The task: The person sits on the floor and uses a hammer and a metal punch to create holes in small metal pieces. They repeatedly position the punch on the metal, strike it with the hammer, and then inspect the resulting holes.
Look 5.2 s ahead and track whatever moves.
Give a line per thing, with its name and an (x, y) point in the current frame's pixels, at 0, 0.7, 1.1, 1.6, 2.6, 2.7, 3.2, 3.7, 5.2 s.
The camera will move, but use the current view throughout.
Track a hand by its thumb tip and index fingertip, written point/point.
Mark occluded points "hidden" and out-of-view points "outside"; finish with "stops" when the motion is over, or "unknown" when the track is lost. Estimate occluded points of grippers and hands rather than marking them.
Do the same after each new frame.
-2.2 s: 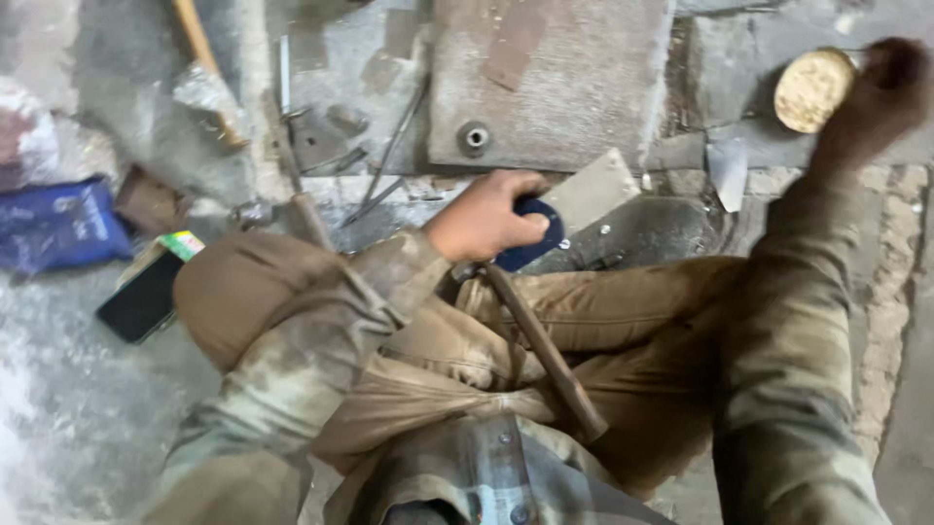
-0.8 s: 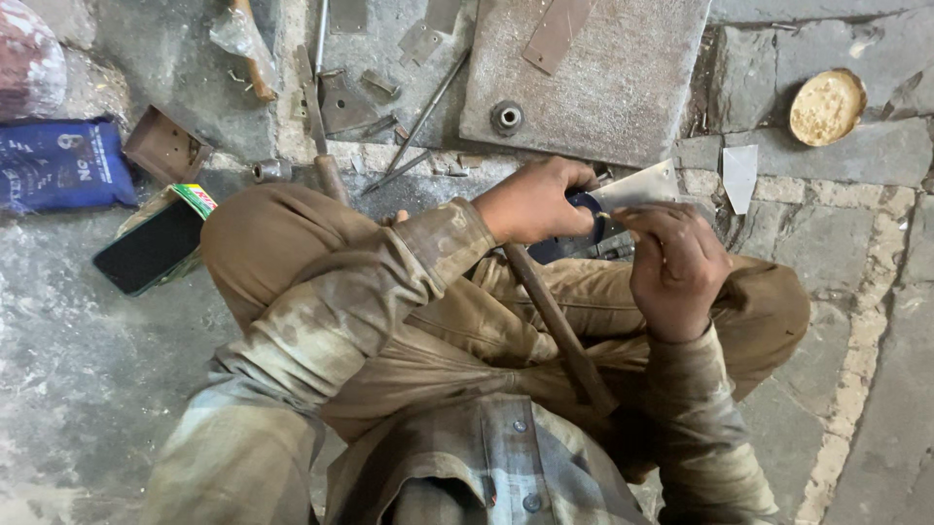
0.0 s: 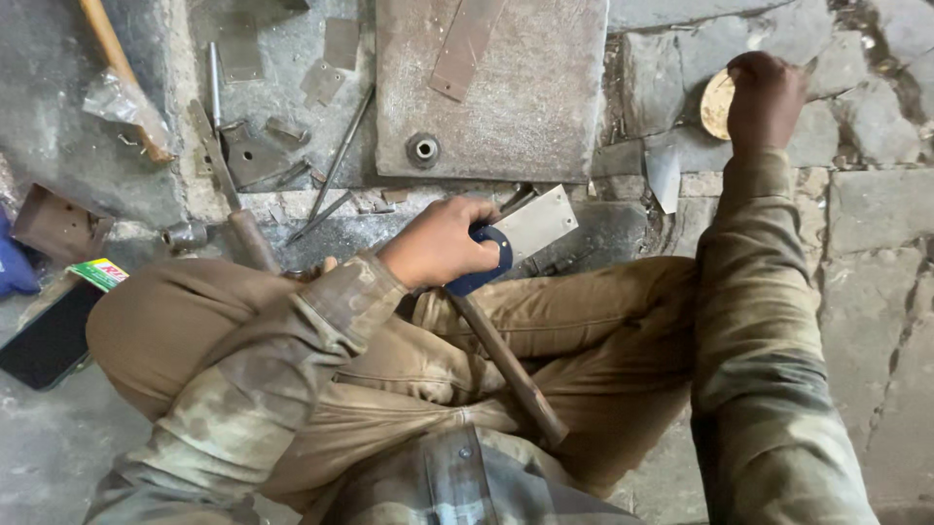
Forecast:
dark blue rounded lock casing: (482, 260) (488, 254) (512, 242) (510, 232) (564, 371) (588, 368) (597, 297) (569, 276) (565, 274)
small rectangular silver metal plate: (536, 223) (543, 220) (554, 190) (562, 173) stops
small rectangular silver metal plate: (239, 51) (239, 51) (239, 51) (239, 51) outside (445, 33) (522, 291) (499, 301) (494, 296)
left hand: (498, 250)/(495, 230) (499, 251)/(502, 224) (523, 237)/(520, 181) (513, 198)/(515, 182) outside (458, 66)/outside (529, 291)/(551, 253) (533, 280)/(534, 266) (524, 276)/(526, 260)
right hand: (743, 80)/(736, 73) (581, 187)/(559, 185) (597, 141)/(593, 143) (524, 236)/(513, 226) (575, 390)/(585, 340) (605, 403)/(633, 326) (627, 302)/(626, 258) (594, 270)/(589, 238) (588, 273)/(578, 238)

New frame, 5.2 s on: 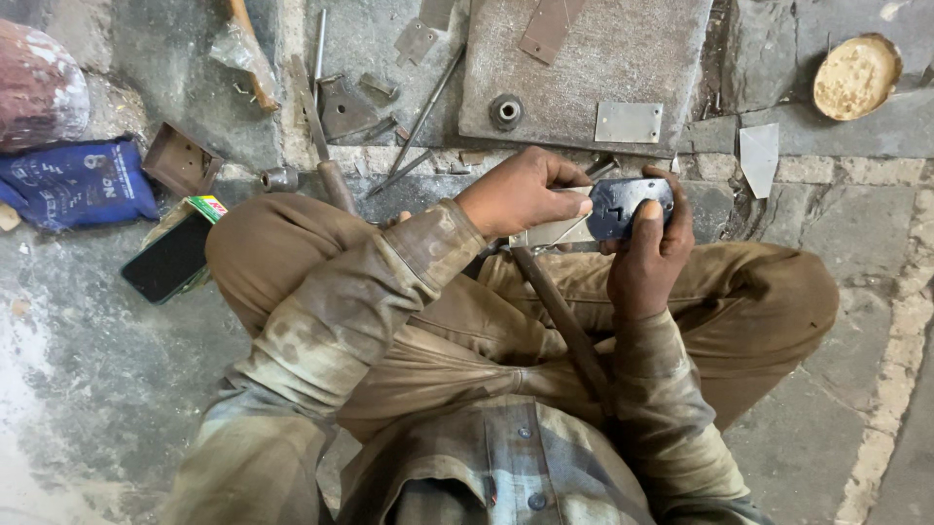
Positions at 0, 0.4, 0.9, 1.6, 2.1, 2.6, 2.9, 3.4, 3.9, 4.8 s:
dark blue rounded lock casing: (629, 209) (627, 209) (626, 209) (627, 196) (633, 203) (631, 200) (638, 194) (648, 204) (643, 210) (642, 222)
small rectangular silver metal plate: (555, 225) (551, 226) (550, 226) (552, 216) (558, 222) (560, 220) (568, 215) (573, 227) (569, 231) (569, 238)
thin small applicator stick: hidden hidden hidden hidden (887, 41) (808, 95) (750, 134) (626, 218) (608, 219) hidden
left hand: (586, 207)/(589, 195) (585, 206)/(588, 196) (587, 202)/(588, 202) (588, 188)/(588, 189) (590, 197)/(585, 190) (590, 195)/(584, 188) (596, 189)/(593, 176) (607, 199)/(608, 186) (605, 202)/(607, 189) (603, 213)/(604, 200)
right hand: (654, 206)/(647, 172) (651, 207)/(644, 172) (652, 207)/(644, 174) (846, 46)/(873, 8) (918, 38)/(925, 27) (885, 45)/(888, 33) outside (668, 219)/(670, 215) (644, 222)/(641, 214) (694, 198)/(684, 200)

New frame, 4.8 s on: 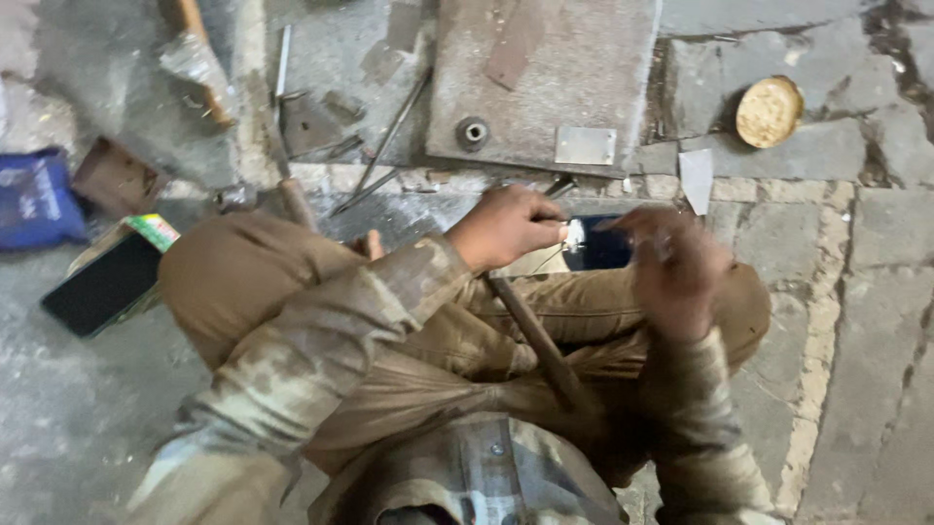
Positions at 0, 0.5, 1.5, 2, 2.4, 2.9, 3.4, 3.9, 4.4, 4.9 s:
steel punch rod: (394, 131) (394, 131) (394, 131) (394, 131) (394, 131) outside (194, 179) (473, 64) (479, 76) (482, 82)
dark blue rounded lock casing: (601, 242) (591, 233) (591, 233) (567, 251) stops
small rectangular silver metal plate: (536, 258) (536, 241) (525, 139) (550, 166) (567, 183) (568, 170) (553, 159) (524, 140) stops
left hand: (566, 234)/(564, 223) (557, 225)/(554, 218) (522, 110)/(528, 114) (543, 168)/(559, 154) (484, 125)/(489, 133) (418, 36)/(402, 22) (215, 162)/(176, 129) (458, 32)/(454, 30) (479, 62)/(472, 62) (482, 69)/(477, 73)
right hand: (647, 221)/(639, 222) (759, 83)/(753, 72) (606, 222)/(594, 210) (555, 204)/(560, 182) (556, 203)/(569, 171) (575, 196)/(586, 149) (560, 186)/(564, 146) (533, 169)/(531, 125) (533, 168)/(528, 128) (532, 170)/(525, 133)

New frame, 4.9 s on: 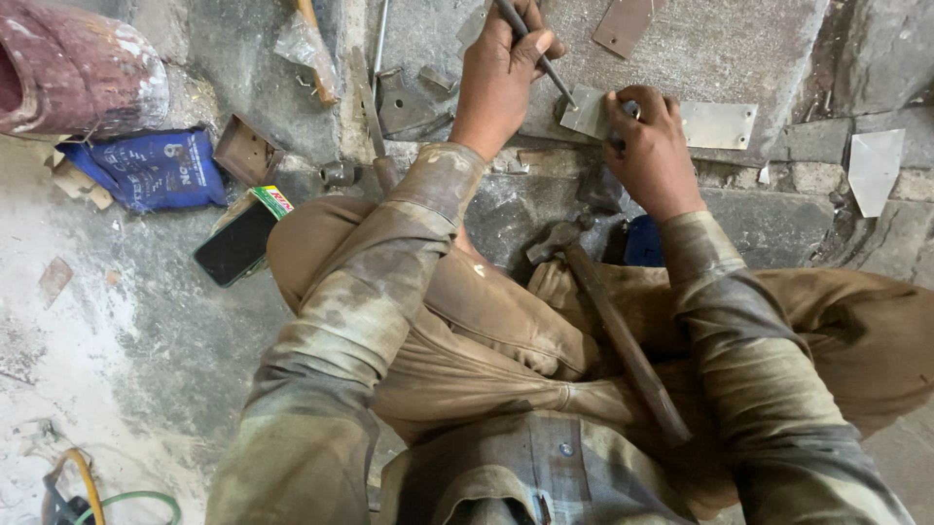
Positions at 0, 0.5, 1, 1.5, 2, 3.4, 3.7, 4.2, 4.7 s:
ball-peen hammer with dark wooden handle: (619, 332) (619, 332) (617, 330) (726, 240) (767, 194) (671, 221) (679, 200) (635, 98) (603, 60)
steel punch rod: (537, 50) (598, 43) (601, 34) (625, 58) (615, 61) outside outside outside outside
small rectangular silver metal plate: (591, 114) (593, 117) (599, 135) (599, 135) (599, 135) hidden (572, 23) (553, 32) (562, 23)
left hand: (543, 34)/(538, 39) (606, 50)/(609, 49) (617, 57)/(621, 51) (637, 74)/(641, 56) (634, 82)/(640, 57) outside (560, 29)/outside (547, 23)/(517, 11) (547, 31)/(522, 33)
right hand: (610, 147)/(604, 104) (619, 151)/(616, 97) (614, 340)/(621, 293) (722, 301)/(810, 188) (760, 270)/(869, 131) (597, 211)/(609, 203) (598, 198)/(609, 190) (622, 162)/(665, 99) (604, 117)/(624, 47)

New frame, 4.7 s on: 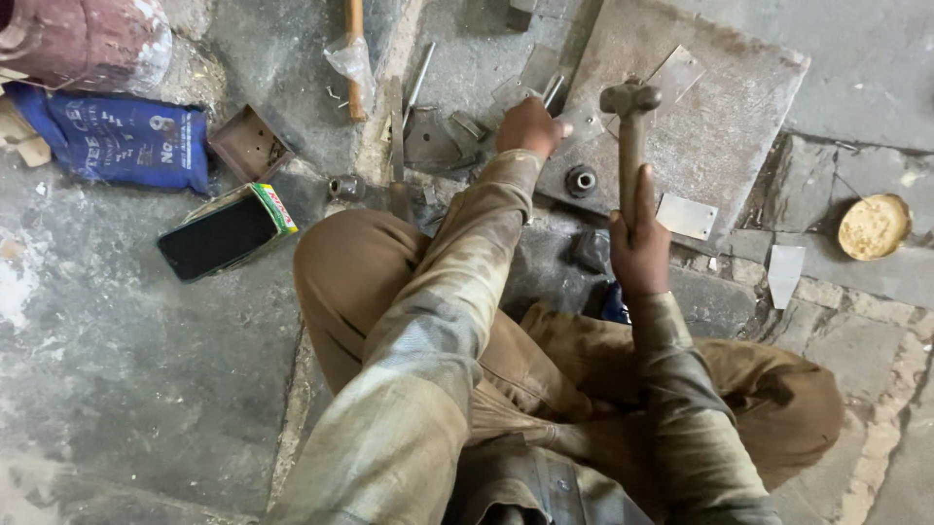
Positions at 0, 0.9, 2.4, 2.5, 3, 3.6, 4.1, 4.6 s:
ball-peen hammer with dark wooden handle: (632, 172) (605, 417) (640, 371) (699, 354) (699, 340) (586, 374) stops
steel punch rod: (550, 95) (639, 213) (662, 180) (659, 185) (654, 159) (635, 112) hidden hidden
small rectangular silver metal plate: (581, 127) (691, 251) (633, 237) (633, 237) (636, 218) (619, 154) (585, 134) (465, 35)
left hand: (570, 130)/(545, 124) (665, 209)/(651, 210) (664, 199)/(673, 180) (665, 201)/(674, 186) (668, 157)/(670, 161) (643, 111)/(657, 110) (582, 145)/(558, 125) (470, 64)/(460, 78)
right hand: (614, 214)/(646, 166) (696, 269)/(668, 238) (630, 413)/(645, 358) (677, 415)/(723, 359) (672, 400)/(730, 339) (638, 350)/(632, 338) (668, 257)/(706, 203) (672, 253)/(708, 218)

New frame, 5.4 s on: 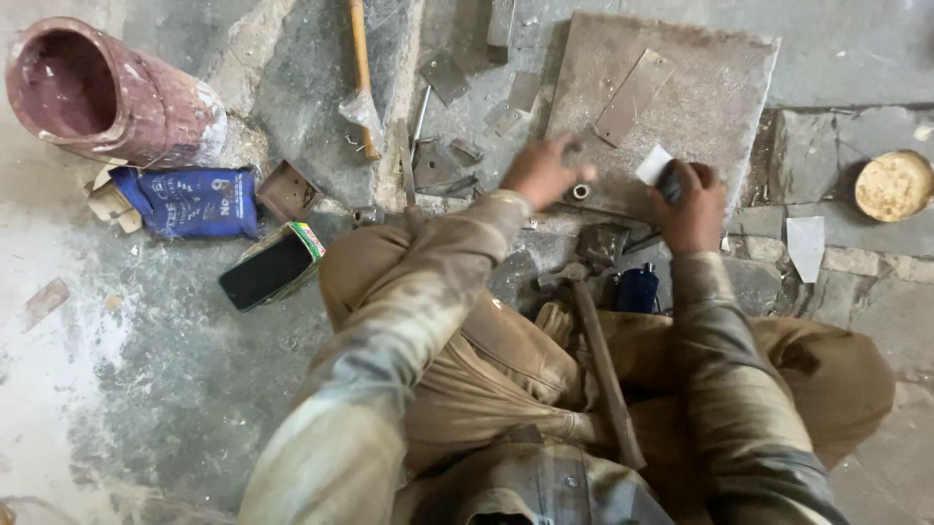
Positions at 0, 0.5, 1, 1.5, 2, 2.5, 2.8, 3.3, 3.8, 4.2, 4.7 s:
ball-peen hammer with dark wooden handle: (603, 362) (603, 362) (603, 362) (603, 362) (603, 362) (603, 362) (606, 357) (744, 207) (782, 161) (748, 174) (697, 270)
steel punch rod: hidden hidden hidden (556, 117) (561, 127) (592, 118) (602, 129) (609, 147) (609, 133) (603, 146) (576, 92)
small rectangular silver metal plate: (663, 171) (641, 171) (598, 182) (592, 181) (590, 182) (589, 191) (589, 191) (589, 191) (589, 191) (589, 191) (578, 155)
left hand: (580, 168)/(572, 136) (569, 192)/(563, 156) (551, 121)/(551, 112) (565, 89)/(556, 85) (573, 103)/(564, 97) (609, 136)/(596, 119) (615, 144)/(615, 122) (617, 161)/(621, 145) (613, 151)/(624, 135) (606, 158)/(615, 146) (586, 86)/(588, 84)
right hand: (644, 197)/(668, 163) (633, 199)/(652, 164) (599, 209)/(607, 172) (592, 202)/(596, 165) (588, 203)/(593, 167) (615, 242)/(623, 221) (586, 369)/(585, 350) (718, 304)/(779, 218) (735, 279)/(807, 188) (712, 270)/(767, 192) (665, 332)/(703, 262)

